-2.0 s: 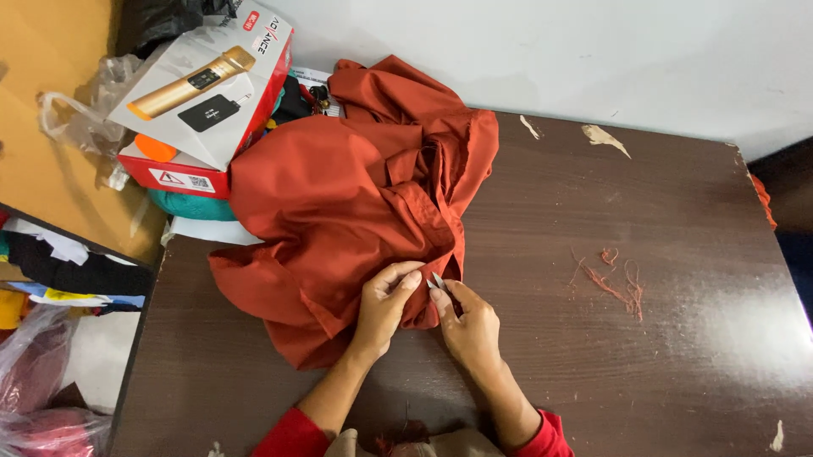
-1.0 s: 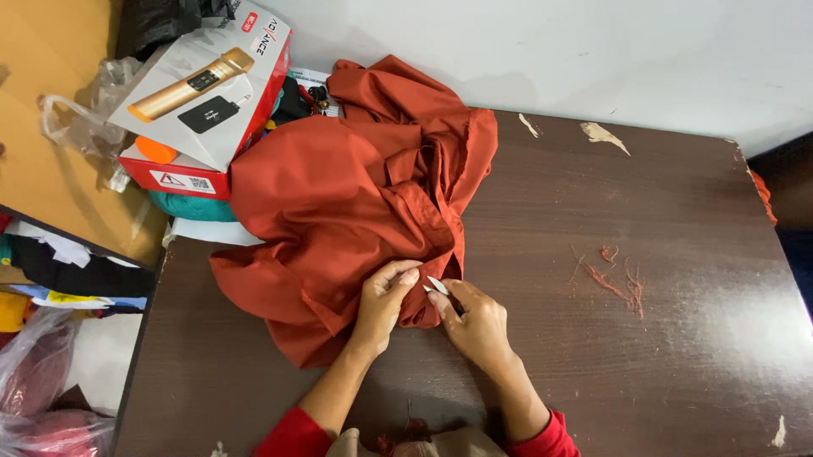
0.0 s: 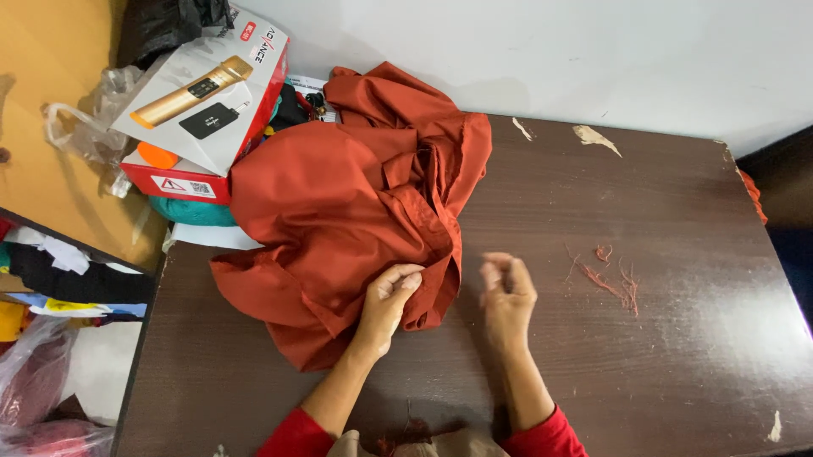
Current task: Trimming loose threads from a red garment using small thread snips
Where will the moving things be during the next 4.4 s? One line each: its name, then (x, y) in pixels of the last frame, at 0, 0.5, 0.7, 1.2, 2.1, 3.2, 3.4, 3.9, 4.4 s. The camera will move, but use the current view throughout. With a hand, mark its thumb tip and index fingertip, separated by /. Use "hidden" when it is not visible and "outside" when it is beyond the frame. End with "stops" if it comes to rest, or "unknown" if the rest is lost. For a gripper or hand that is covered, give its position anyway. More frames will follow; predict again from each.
rust-red garment: (361, 220) (362, 220) (363, 220) (362, 220) (363, 222) (401, 228) (404, 224) stops
small thread snips: (476, 287) (496, 280) (465, 295) (495, 282) (464, 290) (440, 206) (493, 246) (515, 299) (491, 310)
left hand: (419, 277)/(423, 268) (424, 277)/(428, 272) (426, 277)/(431, 269) (417, 272)/(423, 261) (427, 284)/(426, 272) (431, 288)/(431, 269) (432, 287)/(434, 272) stops
right hand: (486, 262)/(486, 257) (481, 265)/(469, 273) (438, 282)/(437, 276) (469, 285)/(465, 286) (440, 292)/(434, 292) (419, 205)/(426, 200) (471, 238)/(470, 240) (486, 306)/(481, 311) (465, 316)/(460, 318)

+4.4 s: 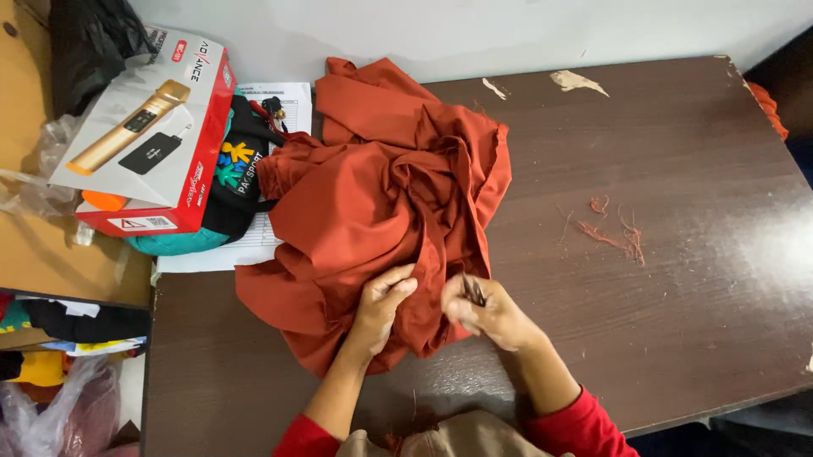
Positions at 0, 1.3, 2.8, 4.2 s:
small thread snips: (473, 291) (448, 279) (455, 251) (435, 257)
left hand: (418, 280)/(420, 264) (421, 288)/(421, 268) (411, 262)/(410, 247) (406, 254)/(408, 239)
right hand: (446, 302)/(443, 304) (433, 279)/(438, 270) (430, 246)/(432, 232) (426, 263)/(430, 248)

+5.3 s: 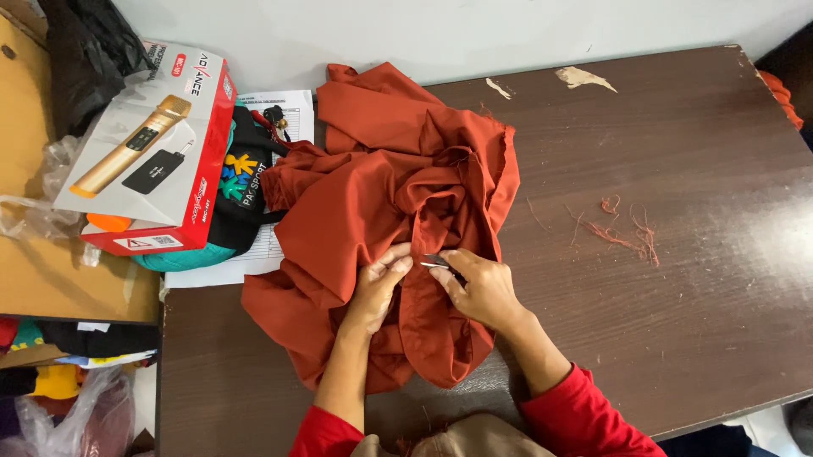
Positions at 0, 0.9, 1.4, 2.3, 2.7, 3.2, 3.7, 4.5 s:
small thread snips: (445, 267) (443, 264) (443, 264) (444, 267) (443, 261) (441, 261) (465, 254) (464, 251)
right hand: (434, 272)/(439, 259) (437, 268)/(439, 260) (438, 272)/(441, 259) (433, 276)/(438, 261) (435, 270)/(440, 258) (436, 264)/(438, 258) (443, 255)/(447, 258) (446, 253)/(455, 254)

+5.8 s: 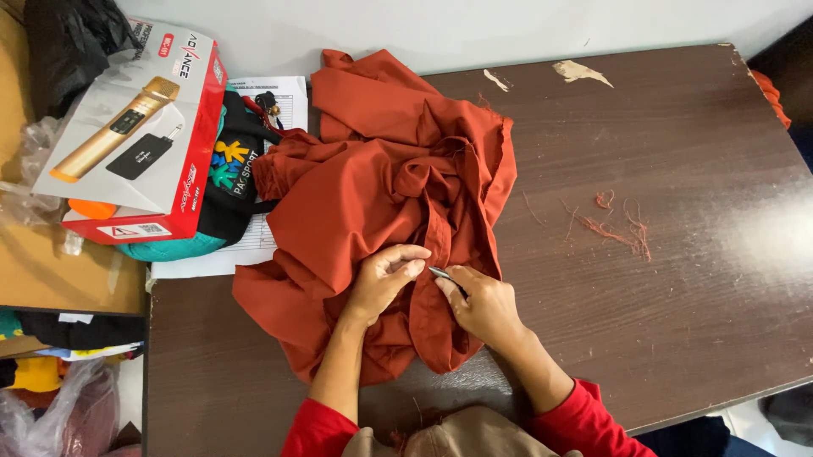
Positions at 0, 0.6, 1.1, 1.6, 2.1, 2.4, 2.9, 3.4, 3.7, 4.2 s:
small thread snips: (447, 278) (448, 277) (465, 276) (459, 271) (453, 278) (451, 280) (448, 286) (445, 292) (442, 296) (448, 284)
left hand: (421, 264)/(427, 250) (425, 272)/(433, 254) (421, 267)/(428, 251) (422, 267)/(429, 252) (422, 267)/(430, 253) (425, 268)/(433, 254) (420, 268)/(428, 250) (417, 261)/(426, 244) (415, 254)/(415, 238) (426, 260)/(423, 244)
right hand: (443, 286)/(444, 274) (430, 280)/(429, 264) (446, 284)/(447, 266) (447, 278)/(453, 261) (441, 285)/(448, 271) (441, 282)/(446, 274) (448, 268)/(451, 267) (456, 260)/(474, 232) (422, 305)/(415, 270) (427, 283)/(434, 268)

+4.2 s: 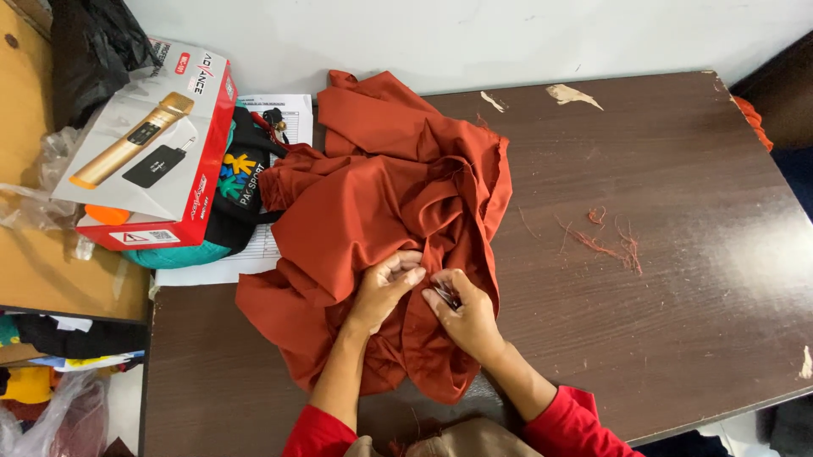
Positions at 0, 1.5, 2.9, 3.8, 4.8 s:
small thread snips: (446, 294) (590, 256) (511, 263) (489, 268) hidden
left hand: (425, 271)/(422, 255) (422, 276)/(423, 258) (433, 282)/(438, 279) (454, 304)/(454, 302) (422, 269)/(421, 258)
right hand: (426, 294)/(432, 279) (563, 246)/(582, 231) (497, 244)/(506, 232) (472, 259)/(510, 231) unknown

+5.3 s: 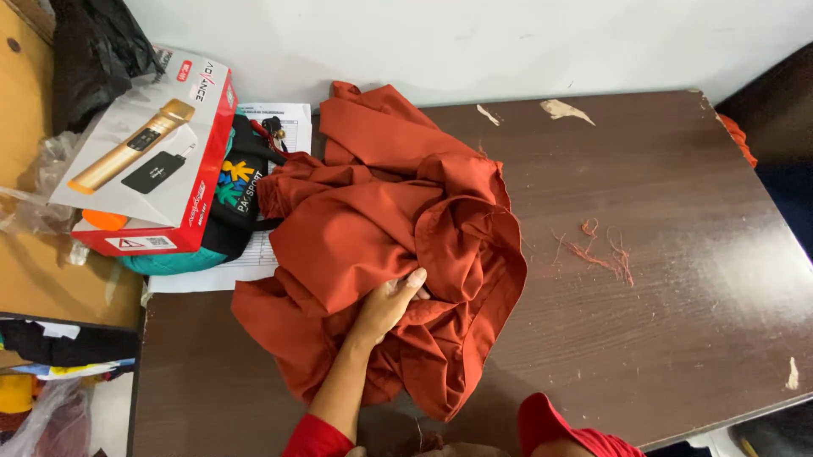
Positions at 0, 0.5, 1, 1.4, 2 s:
small thread snips: hidden (515, 245) (610, 243) (520, 232) (605, 255)
left hand: (420, 276)/(422, 280) (425, 280)/(426, 285) (425, 290)/(424, 290) (438, 297)/(431, 288) (403, 289)/(395, 279)

